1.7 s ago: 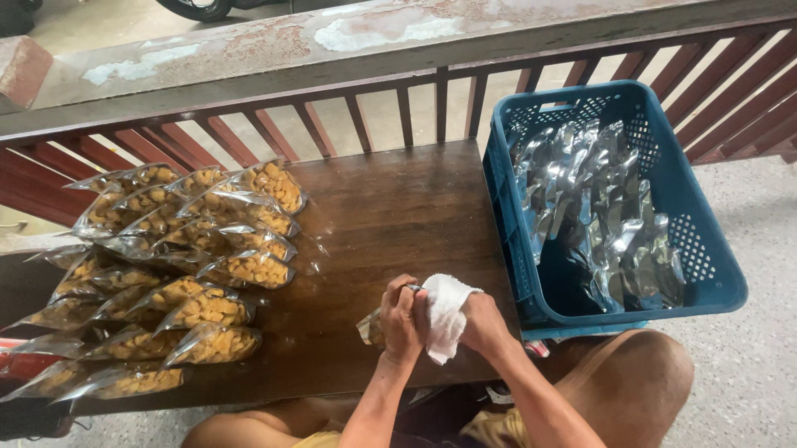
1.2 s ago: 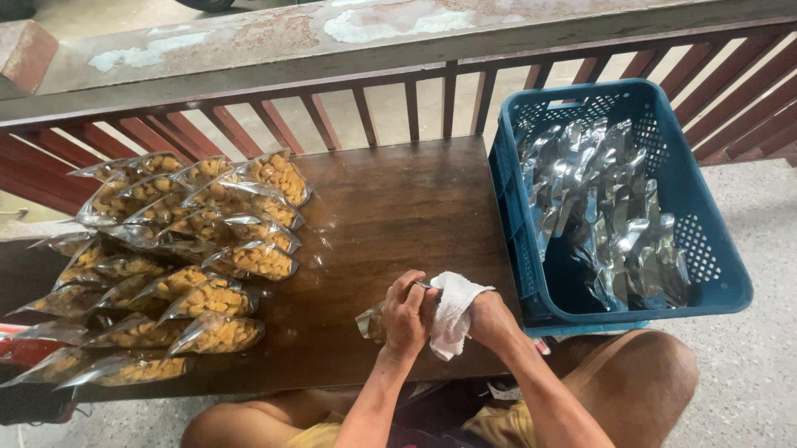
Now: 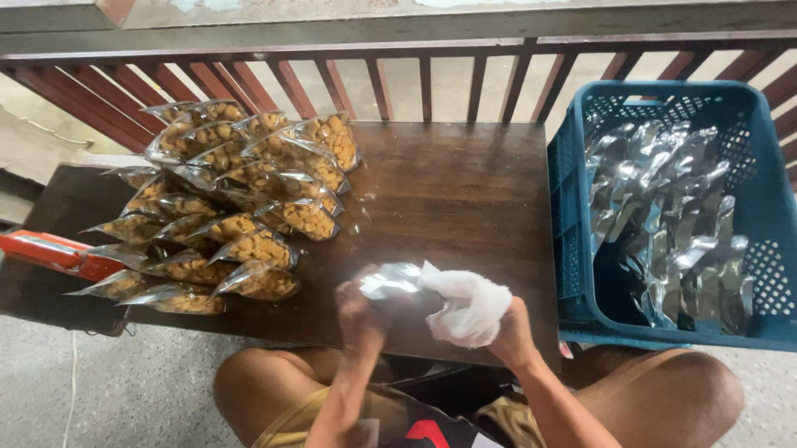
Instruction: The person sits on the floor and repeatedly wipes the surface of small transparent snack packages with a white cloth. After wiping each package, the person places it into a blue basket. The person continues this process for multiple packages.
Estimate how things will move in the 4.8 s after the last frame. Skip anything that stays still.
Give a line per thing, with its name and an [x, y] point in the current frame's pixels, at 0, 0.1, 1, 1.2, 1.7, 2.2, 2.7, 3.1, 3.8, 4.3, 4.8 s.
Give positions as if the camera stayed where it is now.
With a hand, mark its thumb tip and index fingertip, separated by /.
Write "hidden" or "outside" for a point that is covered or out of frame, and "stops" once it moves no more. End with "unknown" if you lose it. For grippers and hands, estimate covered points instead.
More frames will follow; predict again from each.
white cloth: [470, 307] [482, 309] [711, 320] [683, 307] [600, 275] [496, 296] [502, 305] [480, 341] [465, 302] [480, 311] [474, 313]
clear and silver snack pouch: [394, 289] [335, 269] [311, 241] stops
clear and silver snack pouch: hidden hidden [592, 207] [592, 203] [551, 277] [463, 283] [457, 285] [449, 295] [443, 306] [441, 290] [440, 292]
left hand: [392, 296]/[377, 277] [364, 274]/[341, 270] [593, 241]/[590, 237] [598, 235]/[592, 233] [572, 268]/[572, 259] [463, 284]/[474, 278] [442, 275]/[454, 282] [471, 293]/[464, 261] [463, 311]/[456, 285] [450, 271]/[442, 273] [446, 271]/[448, 275]
right hand: [461, 321]/[459, 297] [490, 300]/[489, 280] [706, 275]/[719, 271] [697, 273]/[709, 269] [552, 285]/[563, 255] [471, 295]/[492, 259] [480, 297]/[502, 252] [468, 339]/[454, 307] [468, 296]/[460, 281] [472, 304]/[469, 277] [464, 318]/[463, 286]

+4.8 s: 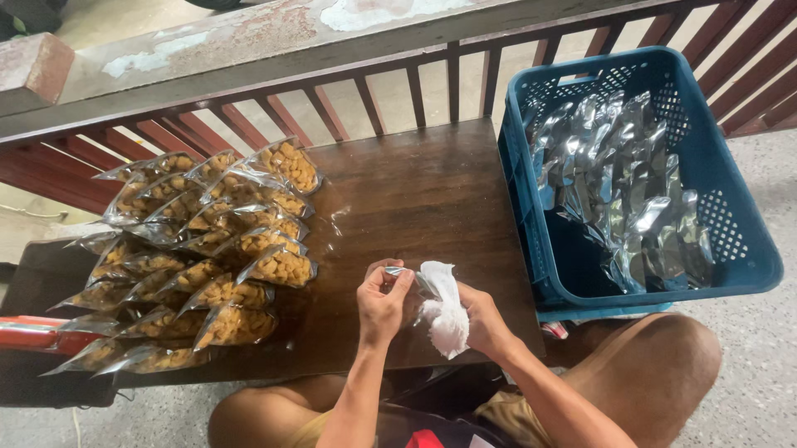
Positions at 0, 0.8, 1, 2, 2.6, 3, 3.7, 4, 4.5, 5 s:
white cloth: [443, 309] [444, 309] [449, 317] [618, 253] [670, 254] [683, 247] [463, 265] [475, 281] [450, 280] [467, 302]
clear and silver snack pouch: [410, 294] [393, 315] [412, 310] [279, 293] stops
clear and silver snack pouch: hidden hidden hidden hidden [607, 183] [602, 189] [451, 252] [444, 266] [435, 269] [412, 289]
left hand: [410, 273]/[412, 277] [424, 290]/[420, 291] [414, 323]/[390, 294] [370, 286]/[355, 285] [612, 208]/[617, 199] [580, 194]/[575, 181] [445, 277]/[446, 274] [433, 277]/[436, 279] [427, 288]/[432, 271] [414, 302]/[392, 246]
right hand: [435, 315]/[429, 284] [434, 304]/[434, 286] [441, 313]/[434, 286] [586, 237]/[597, 226] [673, 220]/[691, 217] [670, 218]/[691, 207] [448, 291]/[457, 266] [463, 266]/[464, 242] [446, 288]/[448, 257] [445, 321]/[438, 275]

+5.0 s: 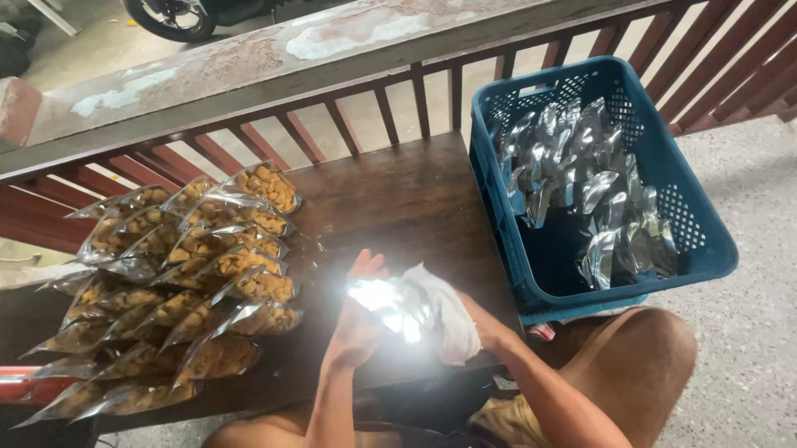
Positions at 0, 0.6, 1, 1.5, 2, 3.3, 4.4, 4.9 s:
white cloth: [448, 314] [436, 307] [442, 305] [432, 308] [441, 314] [423, 330] [624, 247] [518, 249]
clear and silver snack pouch: [394, 305] [406, 306] [407, 302] [390, 293] [390, 301] [267, 354] hidden [258, 348]
clear and silver snack pouch: hidden hidden hidden hidden hidden hidden [539, 184] [497, 244]
left hand: [394, 317]/[370, 264] [421, 312]/[398, 295] [418, 311]/[406, 289] [393, 281]/[396, 286] [424, 291]/[417, 290] [312, 350]/[267, 366] [547, 202]/[542, 197] [503, 249]/[512, 225]
right hand: [428, 334]/[419, 290] [431, 305]/[421, 296] [432, 302]/[421, 290] [427, 312]/[414, 293] [429, 308]/[423, 287] [428, 307]/[423, 295] [625, 200]/[640, 185] [496, 255]/[508, 234]

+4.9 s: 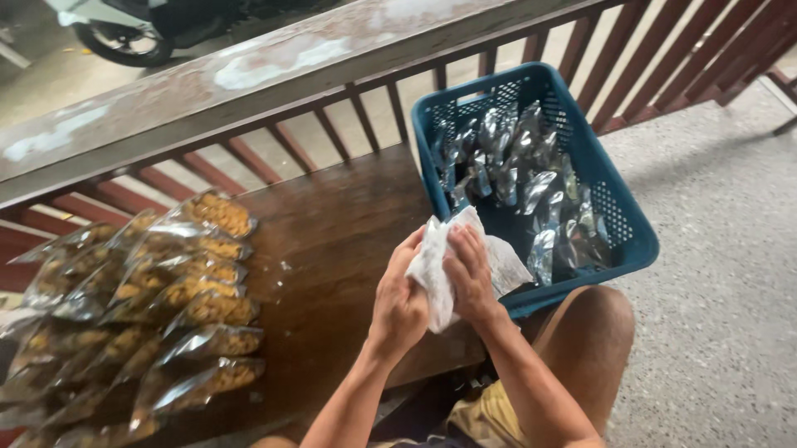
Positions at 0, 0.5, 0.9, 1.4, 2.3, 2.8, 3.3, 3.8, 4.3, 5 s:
white cloth: [451, 264] [417, 307] [399, 316] [398, 350] [385, 330] [386, 341] [384, 332] [396, 333] [393, 341] [392, 342]
clear and silver snack pouch: [426, 261] [374, 323] [362, 322] [335, 343] [353, 336] [357, 338] [349, 340] [346, 329] [347, 341] [333, 357]
left hand: [428, 267]/[435, 243] [360, 331]/[370, 313] [338, 344]/[353, 343] [356, 347]/[331, 327] [370, 329]/[358, 322] [356, 325]/[359, 318] [362, 321]/[358, 312] [354, 311]/[350, 318] [362, 319]/[365, 323] [367, 331]/[367, 321]
right hand: [432, 271]/[438, 250] [381, 328]/[385, 293] [397, 297]/[389, 280] [387, 353]/[373, 325] [381, 327]/[375, 323] [393, 329]/[383, 312] [390, 325]/[386, 315] [390, 332]/[383, 315] [387, 336]/[380, 316] [392, 331]/[386, 314]

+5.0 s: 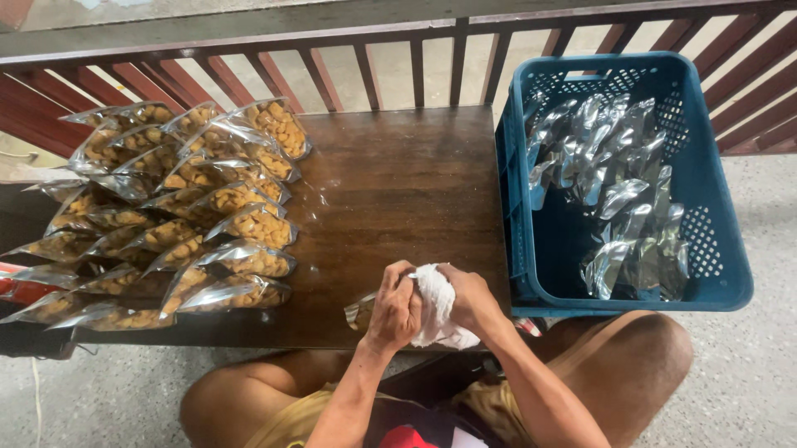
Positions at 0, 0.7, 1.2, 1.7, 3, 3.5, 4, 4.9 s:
white cloth: [436, 306] [462, 285] [591, 257] [651, 255] [451, 286] [447, 311] [417, 283] [442, 294]
clear and silver snack pouch: [380, 306] [379, 227] [309, 139] [307, 147] stops
clear and silver snack pouch: hidden hidden hidden [553, 159] [436, 261] [407, 270] [390, 301] [401, 277]
left hand: [416, 288]/[417, 279] [387, 245]/[353, 220] [333, 169]/[320, 166] [542, 178]/[542, 174] [416, 279]/[426, 263] [387, 285]/[369, 222] [407, 298]/[400, 273] [398, 257]/[388, 249]
right hand: [438, 295]/[435, 276] [460, 287]/[464, 257] [593, 243]/[611, 224] [636, 233]/[657, 218] [422, 290]/[430, 264] [425, 327]/[416, 295] [424, 299]/[417, 285] [462, 268]/[438, 268]

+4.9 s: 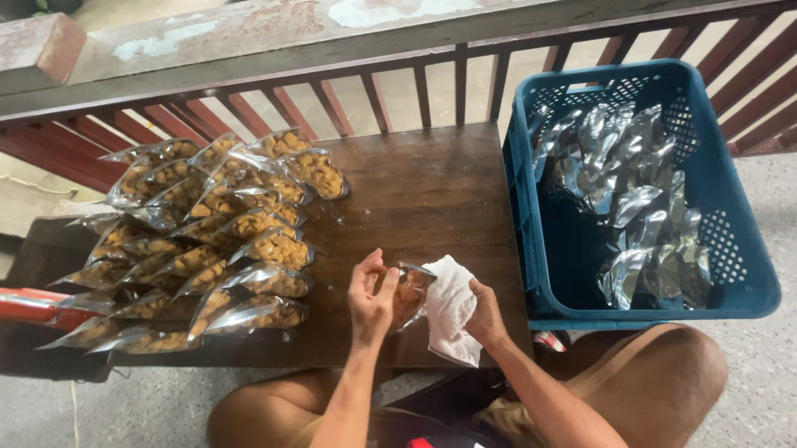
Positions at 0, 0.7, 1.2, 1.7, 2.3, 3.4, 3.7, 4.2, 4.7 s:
white cloth: [452, 307] [448, 311] [450, 311] [446, 314] [539, 259] [736, 263] [582, 284] [440, 283] [471, 307]
clear and silver snack pouch: [408, 292] [405, 298] [397, 312] [392, 301] [307, 200] [322, 192] stops
clear and silver snack pouch: hidden hidden hidden hidden hidden [617, 213] [531, 229] [429, 286] [433, 283]
left hand: [405, 273]/[395, 266] [409, 278]/[411, 280] [427, 297]/[424, 285] [407, 280]/[408, 279] [279, 192]/[280, 190] [608, 237]/[605, 232] [512, 250]/[519, 241] [439, 301]/[442, 276] [430, 305]/[438, 302]
right hand: [471, 281]/[448, 282] [453, 297]/[436, 298] [455, 305]/[453, 290] [453, 302]/[450, 295] [550, 252]/[535, 232] [766, 252]/[740, 223] [574, 262]/[585, 224] [431, 299]/[440, 258] [418, 308]/[432, 261]

